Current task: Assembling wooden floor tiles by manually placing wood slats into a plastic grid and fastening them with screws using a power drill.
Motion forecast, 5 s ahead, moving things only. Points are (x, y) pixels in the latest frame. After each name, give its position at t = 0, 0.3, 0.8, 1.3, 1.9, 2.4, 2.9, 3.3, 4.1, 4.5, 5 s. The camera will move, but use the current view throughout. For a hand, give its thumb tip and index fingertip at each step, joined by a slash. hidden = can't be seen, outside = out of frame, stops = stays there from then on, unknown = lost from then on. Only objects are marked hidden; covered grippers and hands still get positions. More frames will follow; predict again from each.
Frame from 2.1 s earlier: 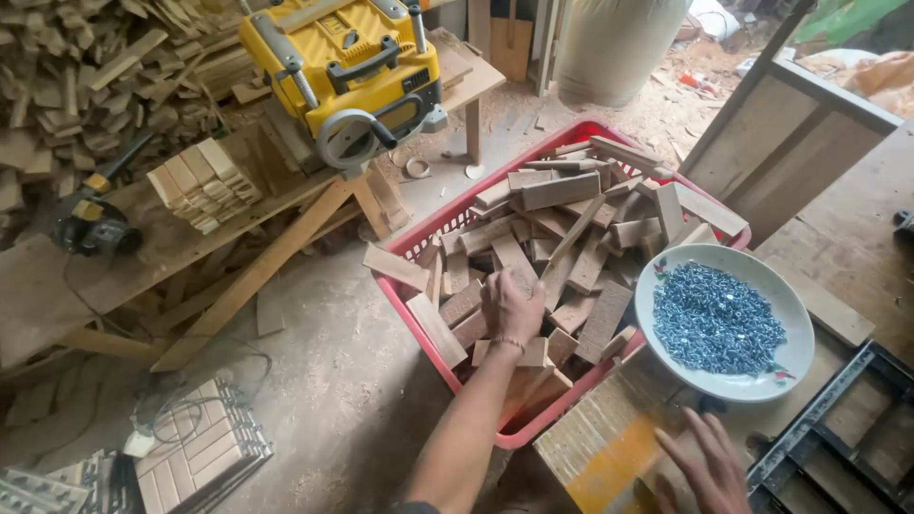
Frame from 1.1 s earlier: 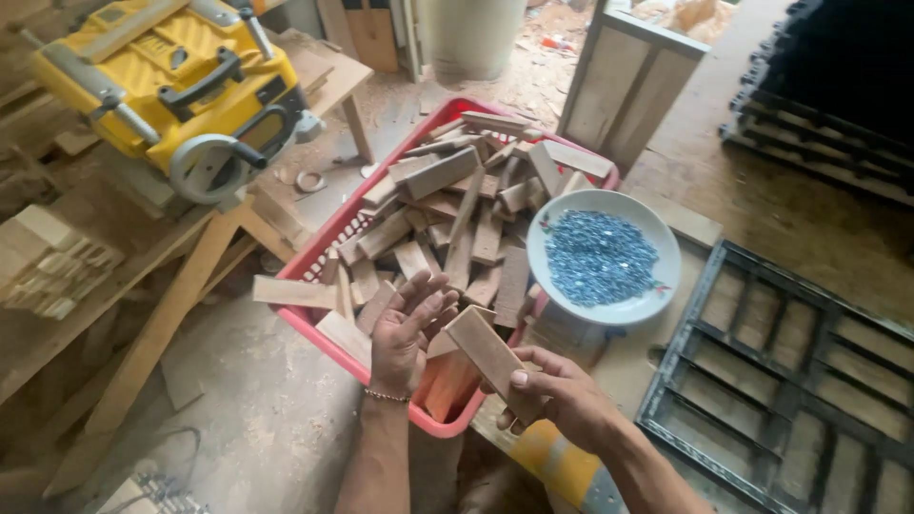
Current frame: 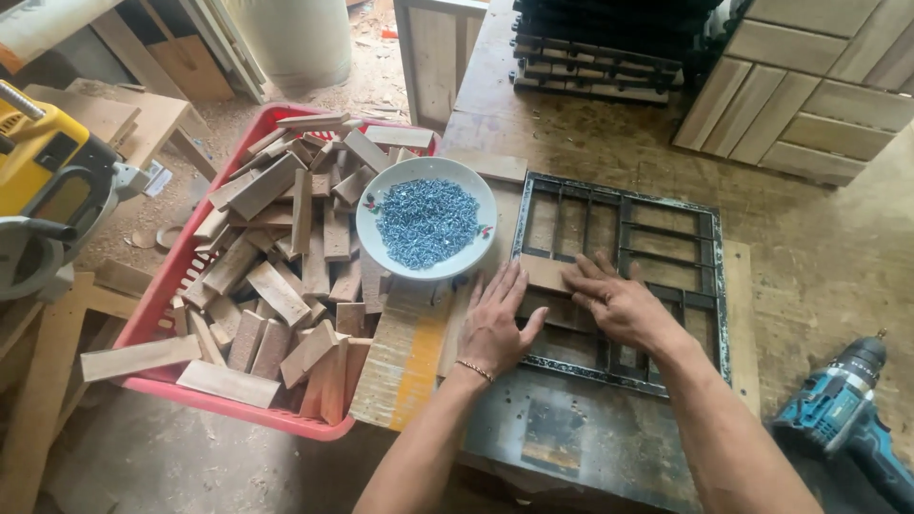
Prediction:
tan wooden slat with a knot: (308, 353) (308, 353) (241, 361) (225, 368) (206, 332) (187, 366) (181, 383) (219, 377) (194, 367) (254, 360) (296, 317)
pale wooden slat with a rough edge: hidden hidden (300, 377) (327, 370) (282, 348) (306, 355) (353, 489) (331, 499) (297, 513) stops
pale streaked wooden slat: hidden hidden hidden hidden hidden hidden hidden (326, 372) (231, 347) (286, 344) (528, 296)
left hand: (548, 310)/(529, 273) (363, 320)/(363, 309) (226, 346)/(236, 341) (210, 360)/(220, 344) (230, 334)/(248, 316) (134, 360)/(217, 325) (202, 348)/(175, 362) (244, 357)/(227, 353) (245, 335)/(243, 318) (270, 337)/(275, 320) (326, 323)/(296, 280)
right hand: (573, 295)/(560, 273) (560, 305)/(569, 265) (342, 357)/(317, 339) (354, 348)/(355, 345) (282, 392)/(249, 366) (278, 363)/(280, 355) (296, 475)/(301, 472) (359, 355)/(333, 332) (272, 378)/(271, 329) (283, 361)/(303, 345) (546, 324)/(532, 294)

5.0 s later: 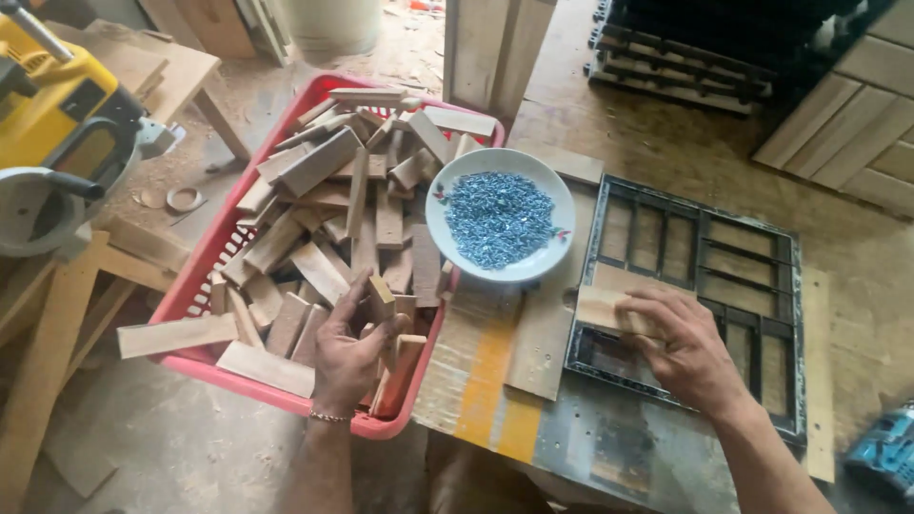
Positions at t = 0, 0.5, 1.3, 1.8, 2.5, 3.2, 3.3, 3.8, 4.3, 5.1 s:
tan wooden slat with a knot: (383, 314) (542, 326) (485, 348) (424, 374) (295, 503) hidden hidden hidden hidden hidden
pale streaked wooden slat: (617, 310) (637, 324) (639, 313) stops
greyish beige wooden slat: hidden hidden hidden hidden (307, 333) (326, 335) (354, 345) (427, 343) (541, 373) (636, 358)
left hand: (403, 320)/(370, 270) (537, 322)/(502, 252) (425, 334)/(435, 292) (414, 356)/(392, 310) (168, 378)/(104, 381) (321, 333)/(311, 335) (339, 346)/(331, 342) (369, 389)/(355, 332) (492, 385)/(488, 349) (601, 378)/(618, 329)
right hand: (630, 340)/(618, 307) (626, 344)/(625, 309) (542, 376)/(533, 334) (465, 398)/(454, 352) (467, 392)/(457, 353) (487, 389)/(474, 355) (464, 388)/(456, 347) (483, 360)/(476, 330) (581, 399)/(578, 364) (667, 398)/(676, 376)

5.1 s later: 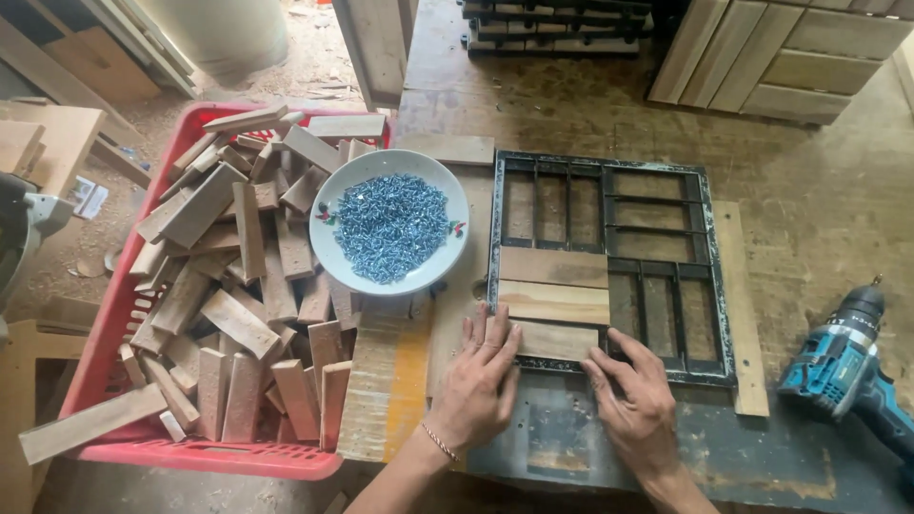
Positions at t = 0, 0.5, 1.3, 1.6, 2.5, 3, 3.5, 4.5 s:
greyish beige wooden slat: (553, 340) (548, 340) (544, 338) (551, 330) (567, 286) stops
light tan wooden slat: hidden hidden hidden hidden hidden hidden (278, 330) (600, 373)
left hand: (520, 369)/(522, 318) (506, 356)/(510, 322) (531, 360)/(521, 316) (532, 344)/(528, 302) (326, 373)/(277, 371) (239, 386)/(202, 380) (250, 392)/(185, 364) (544, 347)/(587, 307)
right hand: (588, 374)/(595, 349) (563, 372)/(569, 322) (562, 369)/(558, 332) (564, 351)/(582, 299) (404, 373)/(383, 323) (331, 350)/(320, 333) (310, 338)/(313, 319) (571, 406)/(604, 337)

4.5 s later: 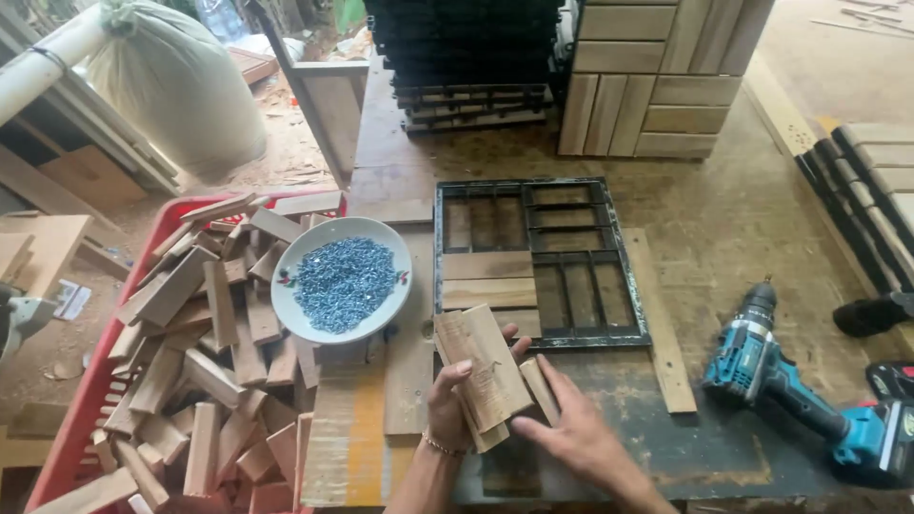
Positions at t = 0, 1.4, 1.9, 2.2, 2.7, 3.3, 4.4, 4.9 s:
light tan wooden slat: (540, 390) (554, 281) (565, 283) stops
medium brown wooden slat: (487, 363) (501, 345) (598, 279) (588, 283) (585, 282) (596, 273) stops
reddish tan wooden slat: (468, 374) (489, 346) (510, 301) (514, 289) (551, 267) (627, 269) (634, 274) (634, 274)
yellowish wooden slat: (471, 407) (473, 394) (487, 327) (493, 322) (522, 291) (519, 301) (527, 303) (561, 231)
left hand: (469, 363)/(509, 327) (472, 350)/(497, 313) (497, 305)/(499, 262) (502, 298)/(505, 262) (566, 276)/(543, 267) (544, 266)/(531, 265) (515, 267)/(523, 254) (524, 254)/(531, 216)
right hand: (515, 423)/(542, 357) (544, 307)/(562, 268) (599, 310)/(609, 289) (580, 316)/(578, 312) (563, 329)/(584, 305) (607, 303)/(620, 286) (552, 310)/(561, 281) (608, 236)/(594, 221)

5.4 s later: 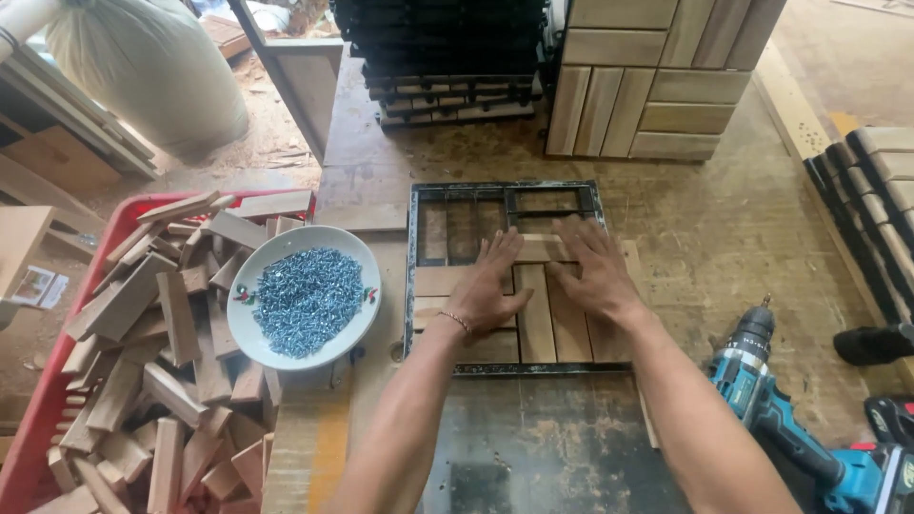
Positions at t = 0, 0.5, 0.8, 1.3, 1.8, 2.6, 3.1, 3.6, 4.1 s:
yellowish wooden slat: (546, 248) (555, 246) (556, 252) (555, 271) (542, 275) (563, 278) (554, 277) (495, 236) (486, 236)
left hand: (529, 293)/(524, 236) (513, 282)/(508, 226) (531, 292)/(525, 242) (526, 314)/(529, 270) (520, 281)/(518, 270) (522, 308)/(521, 287) (540, 316)/(505, 256) (453, 274)/(454, 254) (482, 286)/(486, 266)
right hand: (550, 265)/(554, 225) (561, 261)/(550, 247) (539, 280)/(539, 253) (549, 281)/(545, 260) (555, 286)/(555, 259) (521, 220)/(546, 189) (554, 286)/(565, 262) (514, 270)/(512, 254) (513, 251)/(510, 245)

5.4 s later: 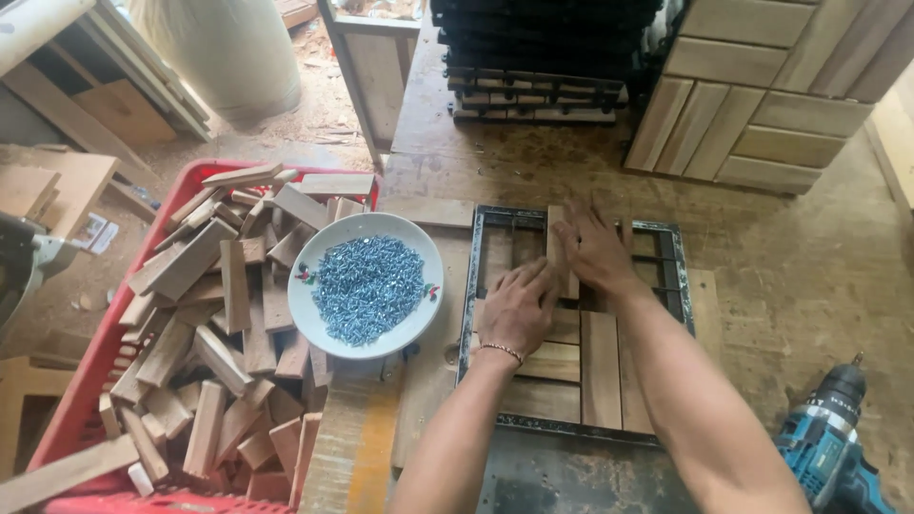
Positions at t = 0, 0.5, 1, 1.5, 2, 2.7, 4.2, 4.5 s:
tan wooden slat: hidden hidden hidden hidden hidden hidden (441, 389) (476, 371)
left hand: (563, 290)/(557, 267) (560, 290)/(550, 270) (541, 283)/(550, 262) (532, 288)/(542, 257) (540, 302)/(551, 274) (249, 444)/(202, 416) (444, 374)/(471, 385) (489, 367)/(491, 342)
right hand: (555, 223)/(567, 195) (551, 242)/(581, 197) (549, 236)/(588, 201) (548, 279)/(563, 240) (560, 315)/(568, 276) (411, 456)/(390, 407) (545, 344)/(559, 316) (515, 312)/(539, 284)

